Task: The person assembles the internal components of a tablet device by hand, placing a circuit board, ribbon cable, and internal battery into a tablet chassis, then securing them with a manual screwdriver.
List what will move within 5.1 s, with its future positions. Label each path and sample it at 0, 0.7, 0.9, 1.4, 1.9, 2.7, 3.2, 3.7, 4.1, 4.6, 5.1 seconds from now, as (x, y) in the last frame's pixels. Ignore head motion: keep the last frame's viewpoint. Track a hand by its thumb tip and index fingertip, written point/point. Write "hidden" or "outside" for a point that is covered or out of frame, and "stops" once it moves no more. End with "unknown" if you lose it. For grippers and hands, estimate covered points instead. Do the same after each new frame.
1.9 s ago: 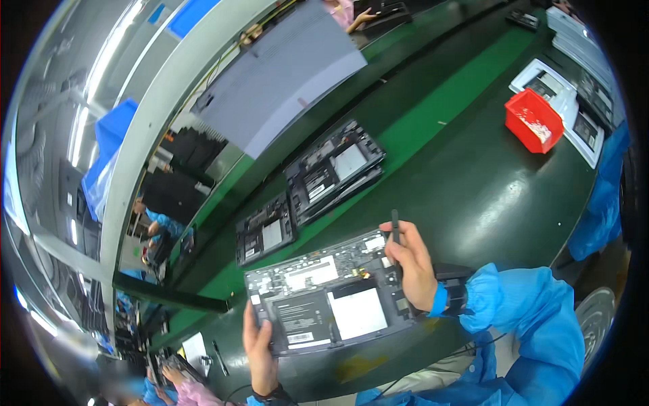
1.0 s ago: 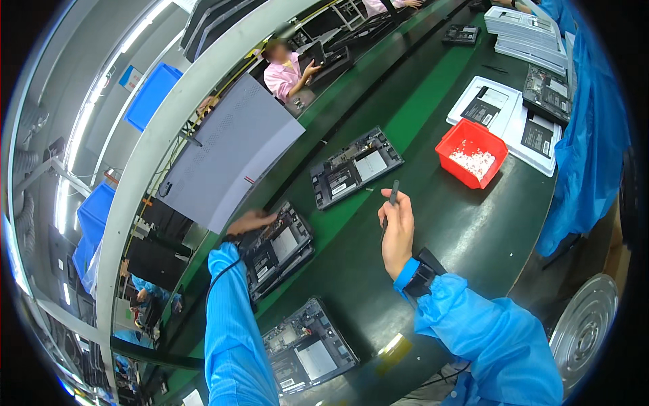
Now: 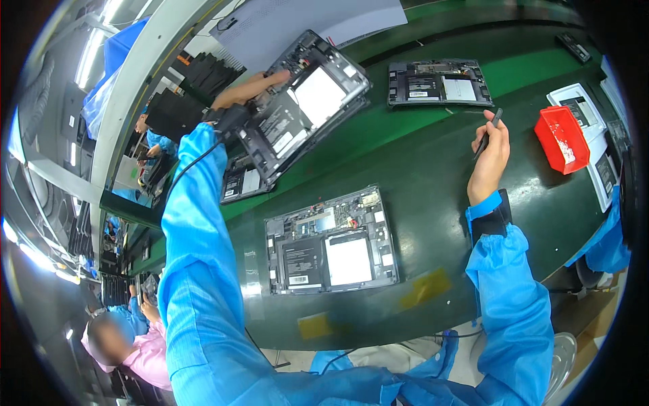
open gray tablet chassis with battery: (299, 105) (325, 233) (326, 243) stops
black tweezers: (488, 134) (487, 133) (489, 133) (382, 227) (351, 238) (355, 224) (357, 224) (354, 226) (351, 224) (366, 216) (371, 212)
left hand: (292, 80)/(280, 80) (327, 211)/(320, 196) (302, 195)/(300, 170) (330, 276)/(333, 252) (323, 270)/(319, 249) (330, 273)/(335, 249) (331, 273)/(337, 248) (329, 275)/(336, 249) (328, 273)/(337, 248) stops
right hand: (490, 122)/(484, 110) (487, 124)/(481, 112) (489, 125)/(485, 113) (375, 237)/(386, 222) (361, 241)/(338, 223) (369, 229)/(358, 214) (371, 228)/(361, 215) (368, 230)/(358, 215) (366, 227)/(356, 214) (362, 217)/(379, 214) (357, 217)/(371, 215)

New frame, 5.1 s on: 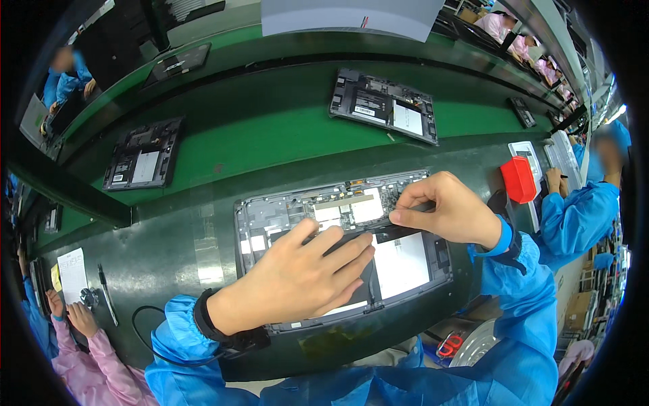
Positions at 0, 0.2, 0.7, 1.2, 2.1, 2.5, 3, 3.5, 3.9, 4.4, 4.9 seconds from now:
black tweezers: (406, 213) (405, 213) (406, 210) (378, 197) (396, 257) (396, 254) (431, 244) (433, 356) (447, 324) (428, 312) (418, 317)
left hand: (349, 282)/(365, 252) (349, 281)/(365, 251) (351, 280)/(365, 249) (350, 280)/(366, 249) (354, 277)/(371, 245) (355, 275)/(370, 244) (363, 287)/(379, 254) (385, 362)/(383, 357) (372, 361)/(374, 348) (369, 353)/(389, 328) (373, 351)/(377, 329)
right hand: (392, 218)/(397, 216) (392, 217)/(396, 215) (394, 214)/(401, 211) (376, 209)/(381, 181) (397, 236)/(376, 220) (400, 236)/(375, 217) (419, 270)/(416, 233) (410, 366)/(420, 351) (438, 332)/(443, 322) (415, 316)/(422, 310) (398, 317)/(406, 310)

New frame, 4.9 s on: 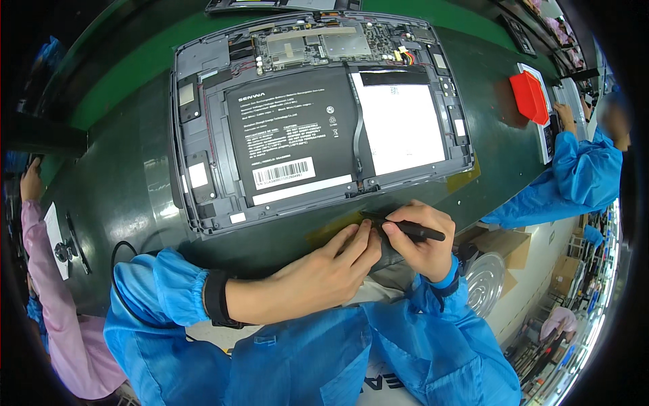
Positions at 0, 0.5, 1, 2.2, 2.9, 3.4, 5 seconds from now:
black tweezers: (408, 227) (411, 213) (411, 207) (468, 142) (461, 144) (413, 215) outside
small piece of yellow tape: hidden hidden hidden (369, 131) (355, 138) (360, 129) hidden
left hand: (348, 271)/(354, 242) (344, 270)/(354, 242) (344, 273)/(354, 242) (309, 229)/(348, 155) (326, 246)/(352, 157) (339, 291)/(344, 239) (379, 105)/(393, 50)
right hand: (380, 226)/(392, 216) (387, 219)/(395, 207) (387, 213)/(391, 203) (435, 157)/(448, 125) (433, 154)/(444, 131) (396, 219)/(399, 211) outside

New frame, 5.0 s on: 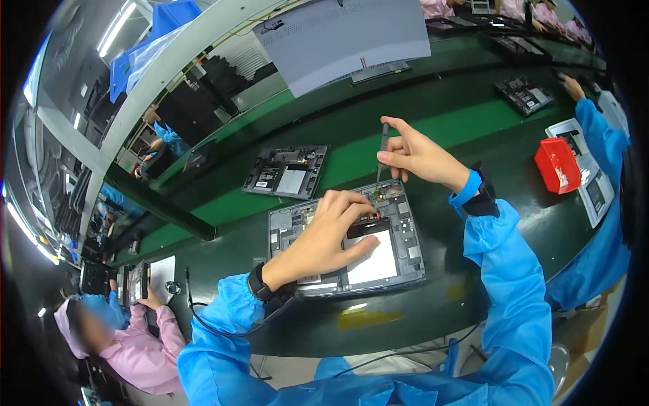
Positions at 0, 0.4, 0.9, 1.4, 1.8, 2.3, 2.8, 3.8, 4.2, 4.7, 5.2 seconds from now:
open gray tablet chassis with battery: (347, 240) (347, 240) (347, 240) (347, 239) (344, 144) (368, 132) stops
black tweezers: (383, 148) (374, 165) (379, 138) (410, 125) (431, 116) (411, 146) (371, 221) (374, 224) (372, 225) (373, 231) (378, 231)
small piece of yellow tape: (377, 193) (377, 212) hidden hidden hidden hidden hidden hidden hidden hidden hidden
left hand: (371, 242)/(377, 208) (370, 252)/(386, 230) (367, 252)/(380, 212) (277, 263)/(262, 239) (284, 144)/(287, 133) (326, 158)/(324, 159) (344, 280)/(341, 259) (343, 277)/(347, 255) (348, 279)/(350, 251) (350, 278)/(352, 252) (357, 281)/(359, 251)
right hand: (380, 155)/(380, 122) (373, 176)/(369, 135) (374, 157)/(373, 117) (395, 207)/(429, 212) (417, 118)/(422, 130) (402, 139)/(402, 151) (380, 222)/(382, 218) (390, 222)/(384, 213) (383, 229)/(378, 217) (386, 236)/(381, 223) (392, 234)/(385, 221)

